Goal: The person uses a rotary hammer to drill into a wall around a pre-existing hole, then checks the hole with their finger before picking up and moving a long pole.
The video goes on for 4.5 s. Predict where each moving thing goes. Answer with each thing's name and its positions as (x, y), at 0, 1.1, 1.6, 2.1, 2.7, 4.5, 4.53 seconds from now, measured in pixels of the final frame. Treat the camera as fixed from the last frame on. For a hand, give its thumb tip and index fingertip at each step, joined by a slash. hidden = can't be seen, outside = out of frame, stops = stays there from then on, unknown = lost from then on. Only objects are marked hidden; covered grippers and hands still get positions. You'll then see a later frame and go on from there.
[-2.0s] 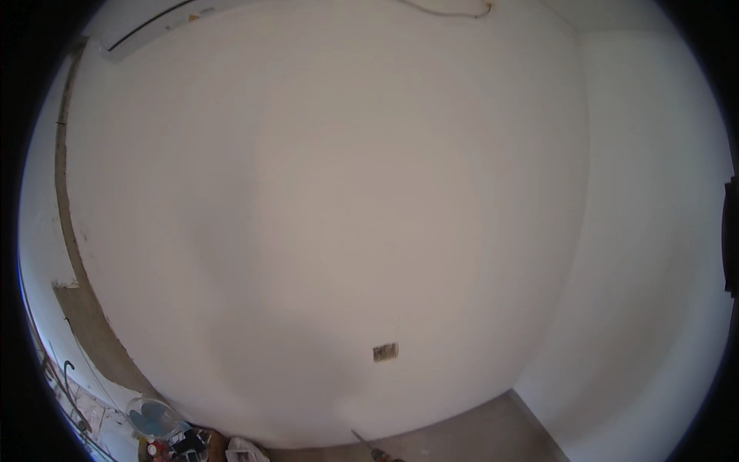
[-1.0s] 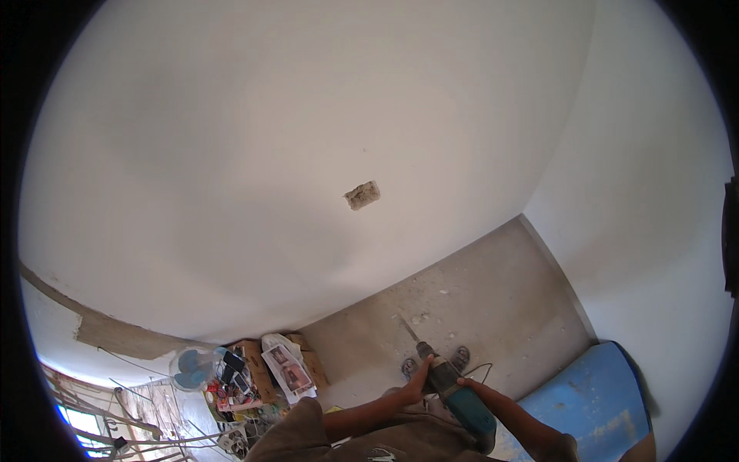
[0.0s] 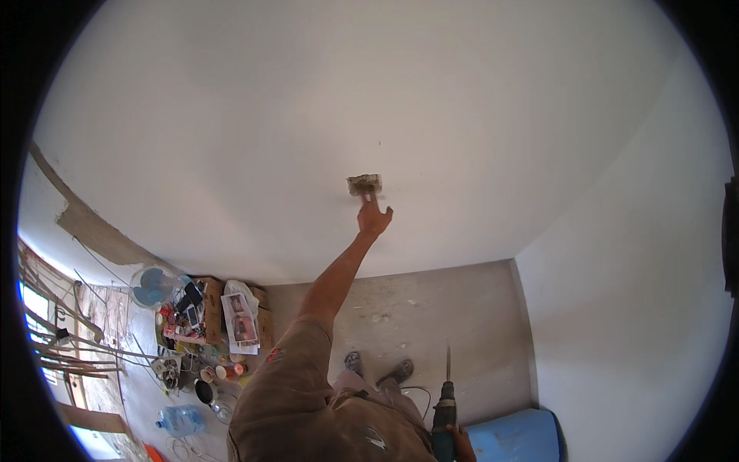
teal rotary hammer: (445, 422) (449, 413) (407, 442) (351, 440) (335, 427) (367, 417) (367, 417)
left hand: (388, 209)/(369, 187) (376, 269)/(373, 259) (317, 371)/(314, 368) (348, 314)/(350, 302) (321, 355)/(332, 346) (352, 373)/(356, 371) (354, 373)/(358, 371)
right hand: (450, 425)/(448, 423) (456, 414)/(458, 413) (406, 439)/(416, 443) (352, 439)/(355, 451) (342, 426)/(336, 438) (287, 386)/(284, 388) (282, 387)/(278, 388)

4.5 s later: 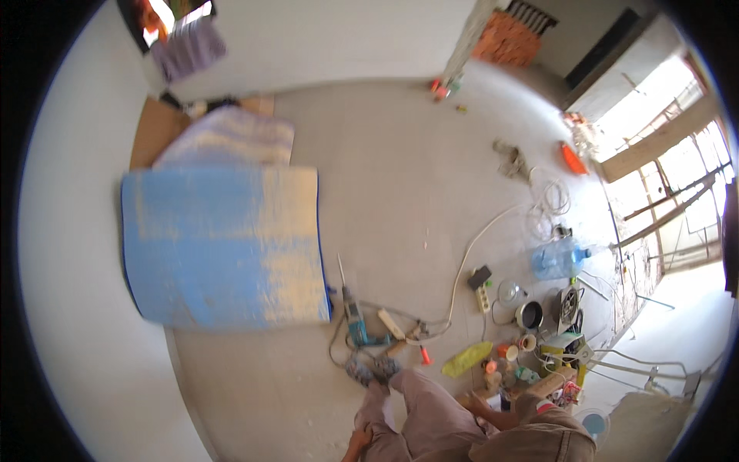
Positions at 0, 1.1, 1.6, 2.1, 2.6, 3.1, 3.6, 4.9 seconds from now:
left hand: (371, 426)/(367, 420) (396, 179)/(393, 177) (415, 130)/(410, 131) (494, 93)/(490, 93) (501, 98)/(497, 100) (536, 101)/(532, 103) (477, 74)/(470, 76) (521, 46)/(518, 48)
right hand: (459, 384)/(463, 375) (509, 264)/(507, 266) (508, 237)/(506, 243) (495, 205)/(490, 212) (560, 162)/(557, 167) (530, 187)/(526, 192) (559, 135)/(557, 140) (555, 94)/(554, 98)

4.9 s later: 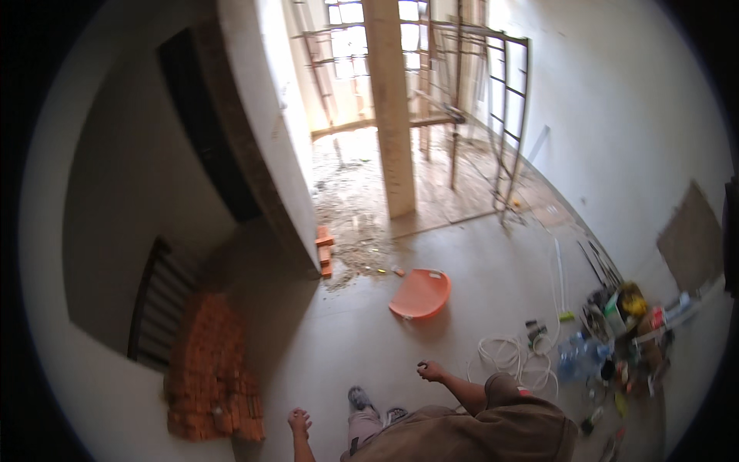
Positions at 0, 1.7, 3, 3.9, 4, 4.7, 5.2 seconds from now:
small green-handled tool: (537, 337) (537, 337) (537, 337) (537, 337) (537, 337) (530, 356) (505, 334)
left hand: (301, 409)/(300, 409) (368, 152)/(369, 153) (383, 88)/(382, 89) (468, 264)/(473, 266) (468, 273)/(473, 276) (499, 303)/(497, 309) (478, 272)/(472, 274)
right hand: (418, 370)/(419, 367) (413, 311)/(410, 316) (415, 279)/(414, 287) (431, 341)/(434, 345) (445, 339)/(446, 344) (531, 351)/(529, 357) (503, 332)/(498, 337)

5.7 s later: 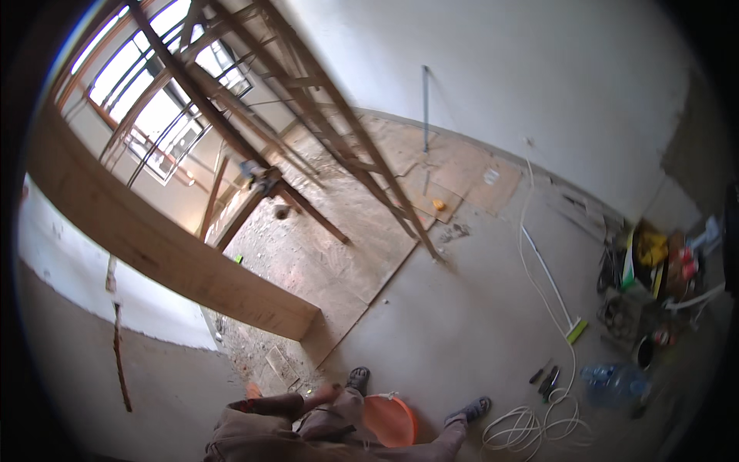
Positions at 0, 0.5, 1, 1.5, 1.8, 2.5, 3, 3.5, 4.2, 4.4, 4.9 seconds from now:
long thin metal pole: (653, 191) (653, 191) (653, 191) (653, 191) (653, 191) (653, 191) (642, 160) (648, 162) (651, 82) (638, 90) (655, 109)
small green-handled tool: (494, 429) (479, 438) (460, 447) (495, 449) (552, 392) (626, 250) (651, 144) (661, 119) (674, 58) hidden hidden
left hand: (343, 390)/(339, 388) (286, 345)/(285, 347) (436, 322)/(435, 320) (456, 313)/(451, 314) (501, 277)/(495, 278) (482, 246)/(477, 253) (546, 180)/(541, 187) (617, 156)/(615, 157) (610, 127)/(605, 133) (579, 140)/(573, 145) (561, 147)/(549, 159)
right hand: outside outside (453, 437)/(449, 438) (490, 442)/(476, 444) (528, 400)/(524, 406) (622, 256)/(621, 263) (662, 150)/(664, 154) (664, 132)/(665, 136) unknown

